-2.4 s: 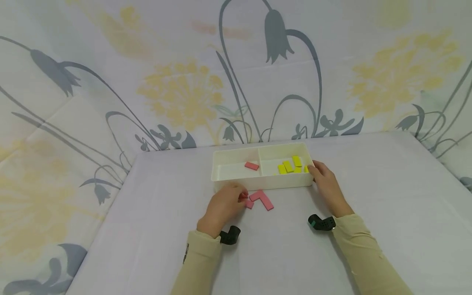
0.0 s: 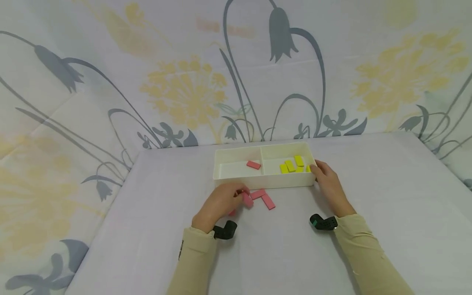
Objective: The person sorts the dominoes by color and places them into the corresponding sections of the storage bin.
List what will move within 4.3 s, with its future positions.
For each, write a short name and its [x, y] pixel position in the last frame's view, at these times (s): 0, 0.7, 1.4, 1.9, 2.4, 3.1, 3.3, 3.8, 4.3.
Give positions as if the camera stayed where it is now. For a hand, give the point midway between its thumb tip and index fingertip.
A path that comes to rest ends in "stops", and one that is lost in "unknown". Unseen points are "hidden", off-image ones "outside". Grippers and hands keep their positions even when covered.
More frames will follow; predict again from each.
pink domino: [247, 200] [239, 188] [236, 181] [239, 172] [240, 167] stops
left hand: [248, 195] [238, 182] [235, 178] [237, 170] [239, 165] [243, 164] stops

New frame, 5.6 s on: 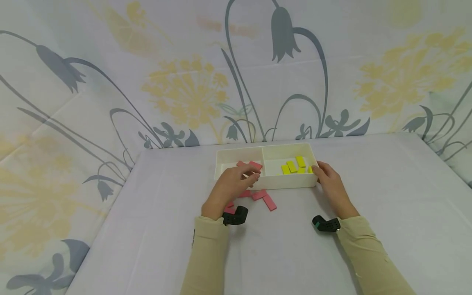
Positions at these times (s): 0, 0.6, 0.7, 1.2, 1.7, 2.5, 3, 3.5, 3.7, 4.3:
pink domino: [269, 202] [269, 202] [269, 202] [269, 202] [271, 204] [269, 208] [269, 209] [264, 201] [262, 198] [253, 183]
left hand: [261, 176] [269, 190] [270, 192] [276, 199] [277, 203] [272, 205] [272, 206] [269, 199] [266, 196] [257, 182]

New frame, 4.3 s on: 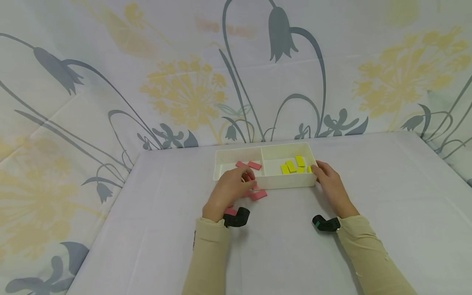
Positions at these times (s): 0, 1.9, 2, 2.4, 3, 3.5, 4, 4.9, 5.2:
pink domino: [252, 184] [230, 168] stops
pink domino: [258, 195] [258, 195] [258, 195] [258, 195] [258, 195] [258, 195] [258, 195] [265, 197] [268, 199]
left hand: [256, 182] [234, 162] [234, 162] [235, 162] [240, 167] [257, 181] [265, 190] [268, 199] [269, 203]

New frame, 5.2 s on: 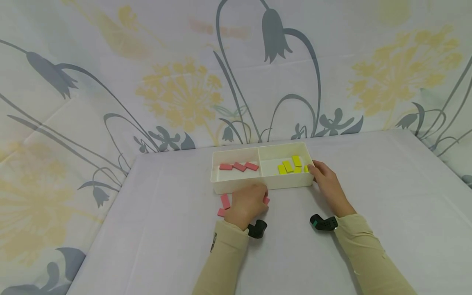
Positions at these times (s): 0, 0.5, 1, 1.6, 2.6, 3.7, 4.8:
pink domino: [265, 200] [265, 201] [265, 202] [263, 207] [262, 196] [261, 184] [252, 169]
left hand: [267, 203] [266, 203] [267, 203] [265, 202] [265, 193] [260, 178] [252, 167]

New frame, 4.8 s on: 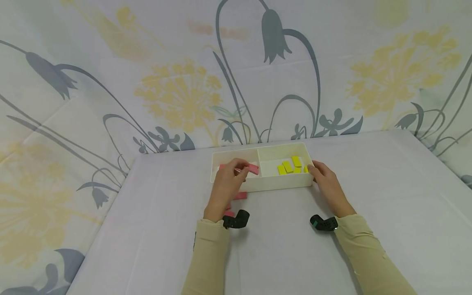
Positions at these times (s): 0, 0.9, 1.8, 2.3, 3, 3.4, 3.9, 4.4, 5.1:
left hand: [252, 167] [250, 164] [250, 164] [251, 169] [252, 187] [247, 186] [245, 195] [244, 201] [244, 201]

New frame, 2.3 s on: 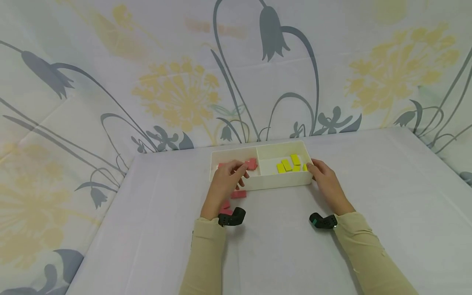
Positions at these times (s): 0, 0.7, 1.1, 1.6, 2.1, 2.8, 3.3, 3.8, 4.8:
pink domino: [238, 194] [238, 194] [238, 194] [238, 194] [241, 196] [241, 199] [240, 202] [242, 200] [245, 207]
left hand: [250, 168] [251, 186] [246, 185] [244, 193] [243, 200] [243, 200] [243, 201] [244, 199] [252, 198]

